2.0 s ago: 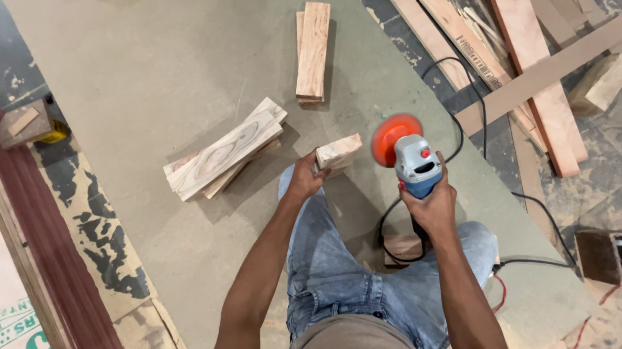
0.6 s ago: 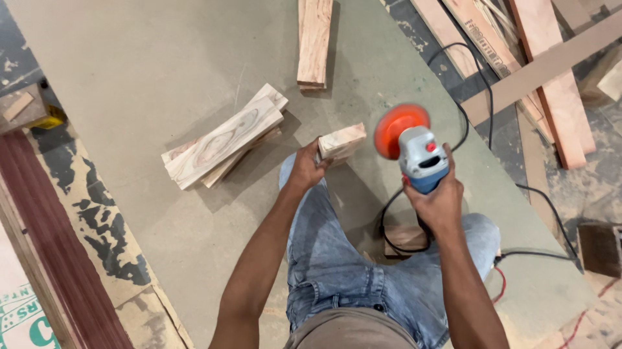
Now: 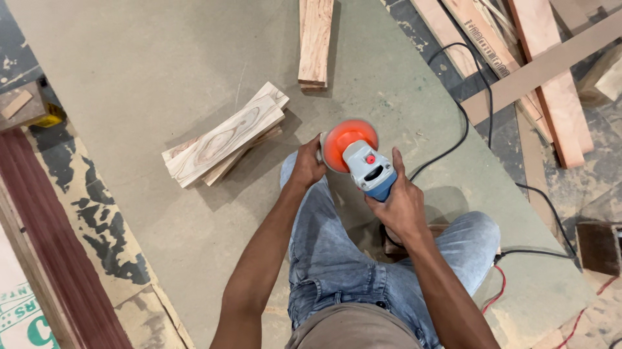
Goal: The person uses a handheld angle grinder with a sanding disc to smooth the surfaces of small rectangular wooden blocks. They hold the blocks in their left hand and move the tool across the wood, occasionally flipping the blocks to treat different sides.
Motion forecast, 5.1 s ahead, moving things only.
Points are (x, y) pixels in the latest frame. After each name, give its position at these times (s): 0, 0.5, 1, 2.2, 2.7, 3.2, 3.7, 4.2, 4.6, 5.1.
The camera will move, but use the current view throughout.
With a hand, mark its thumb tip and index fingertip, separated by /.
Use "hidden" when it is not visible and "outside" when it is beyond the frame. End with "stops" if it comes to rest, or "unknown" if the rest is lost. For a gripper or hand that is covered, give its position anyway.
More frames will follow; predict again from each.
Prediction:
angle grinder with orange sanding disc: (365, 165) (399, 154) (394, 155) (373, 161) (388, 156) (412, 149) (364, 163) (422, 144) (454, 150) (461, 150)
small rectangular wooden block: (324, 145) (340, 140) (337, 140) (325, 141) (333, 140) (340, 137) (321, 145) (340, 137) (352, 132) (342, 131)
left hand: (329, 158)/(331, 135) (335, 156)/(332, 137) (331, 156)/(331, 137) (328, 158)/(331, 137) (333, 156)/(331, 137) (332, 155)/(329, 137) (330, 158)/(328, 135) (332, 156)/(330, 138) (354, 144)/(348, 116) (343, 131)/(336, 114)
right hand: (369, 195)/(402, 148) (391, 185)/(434, 144) (388, 185)/(428, 143) (373, 192)/(407, 145) (382, 188)/(420, 143) (400, 179)/(440, 140) (367, 194)/(399, 146) (405, 170)/(437, 146) (428, 170)/(452, 156) (435, 172)/(460, 159)

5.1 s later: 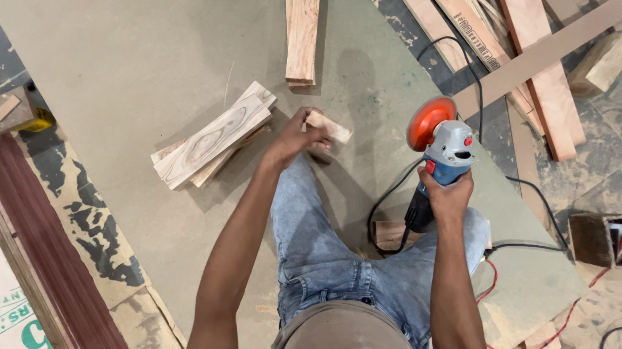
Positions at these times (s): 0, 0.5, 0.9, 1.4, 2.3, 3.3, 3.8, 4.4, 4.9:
angle grinder with orange sanding disc: (447, 147) (442, 149) (403, 160) (353, 171) (380, 165) (409, 153) (364, 164) (371, 163) (409, 154)
small rectangular wooden block: (328, 130) (329, 135) (332, 138) (315, 140) (327, 145) (334, 139) (317, 144) (321, 143) (335, 142)
left hand: (329, 130)/(323, 113) (325, 153)/(324, 135) (327, 155)/(325, 133) (330, 157)/(329, 132) (327, 160)/(328, 139) (326, 157)/(325, 136) (326, 162)/(326, 138) stops
right hand: (422, 170)/(447, 157) (417, 172)/(439, 157) (384, 183)/(414, 159) (351, 197)/(378, 154) (369, 192)/(403, 154) (391, 179)/(424, 152) (361, 194)/(393, 150) (368, 192)/(400, 148) (392, 180)/(423, 154)

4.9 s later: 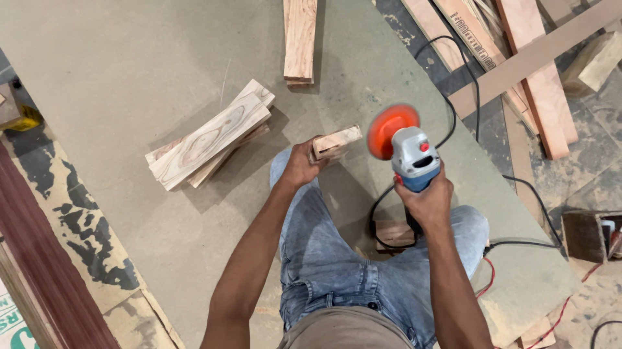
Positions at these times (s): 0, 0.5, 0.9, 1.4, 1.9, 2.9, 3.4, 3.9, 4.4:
angle grinder with orange sanding disc: (412, 153) (407, 154) (397, 156) (378, 159) (380, 157) (365, 162) (413, 148) (410, 148) (402, 153)
small rectangular wooden block: (336, 142) (334, 140) (332, 142) (324, 144) (325, 143) (317, 149) (334, 142) stops
right hand: (395, 179)/(426, 153) (391, 177)/(424, 147) (385, 184)/(418, 148) (372, 190)/(406, 147) (373, 188)/(410, 142) (364, 194)/(399, 147) (396, 174)/(432, 140) (395, 175)/(432, 140) (392, 179)/(426, 141)

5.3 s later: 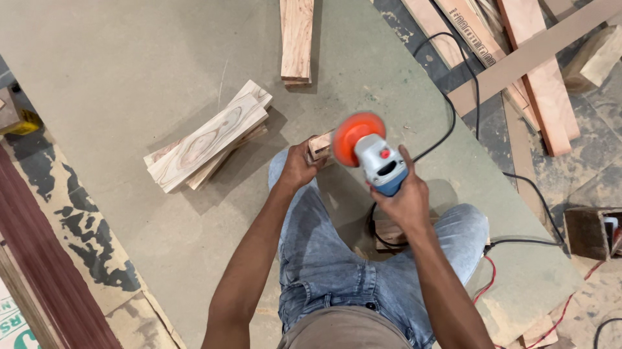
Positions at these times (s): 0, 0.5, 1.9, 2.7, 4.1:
angle grinder with orange sanding disc: (377, 159) (395, 152) (360, 165) (449, 143) (384, 167)
left hand: (325, 162)/(325, 142) (326, 161)/(326, 141) (323, 163)/(325, 139) (331, 146)/(323, 104) (302, 101)/(327, 122)
right hand: (371, 189)/(405, 144) (382, 180)/(421, 142) (364, 196)/(388, 147) (425, 166)/(454, 149) (374, 195)/(396, 169)

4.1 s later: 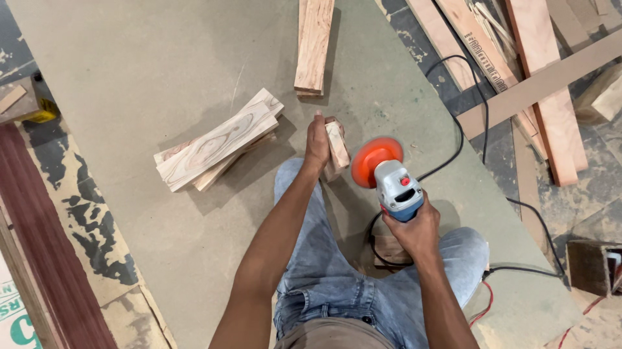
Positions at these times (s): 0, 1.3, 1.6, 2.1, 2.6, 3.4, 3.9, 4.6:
angle grinder with orange sanding disc: (395, 184) (388, 191) (399, 185) (383, 191) (395, 184) (388, 188) (383, 188) (396, 183)
right hand: (382, 212)/(406, 188) (379, 218)/(407, 182) (387, 213)/(417, 180) (379, 220)/(408, 180) (387, 212)/(414, 177) (384, 217)/(412, 176) (381, 217)/(407, 176) (387, 211)/(411, 179)

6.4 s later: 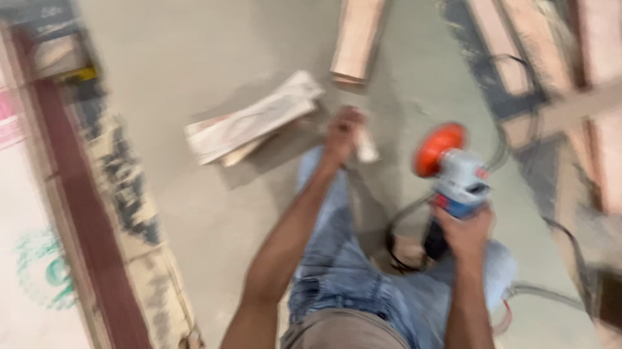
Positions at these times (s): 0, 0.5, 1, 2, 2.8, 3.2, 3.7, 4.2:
angle grinder with orange sanding disc: (458, 177) (444, 175) (433, 173) (385, 202) (403, 198) (409, 197) (391, 202) (422, 193)
small rectangular wooden block: (363, 141) (370, 135) (360, 146) (345, 152) stops
left hand: (360, 120)/(362, 111) (364, 116)/(365, 119) (354, 120)/(359, 119) (322, 124)/(348, 139) stops

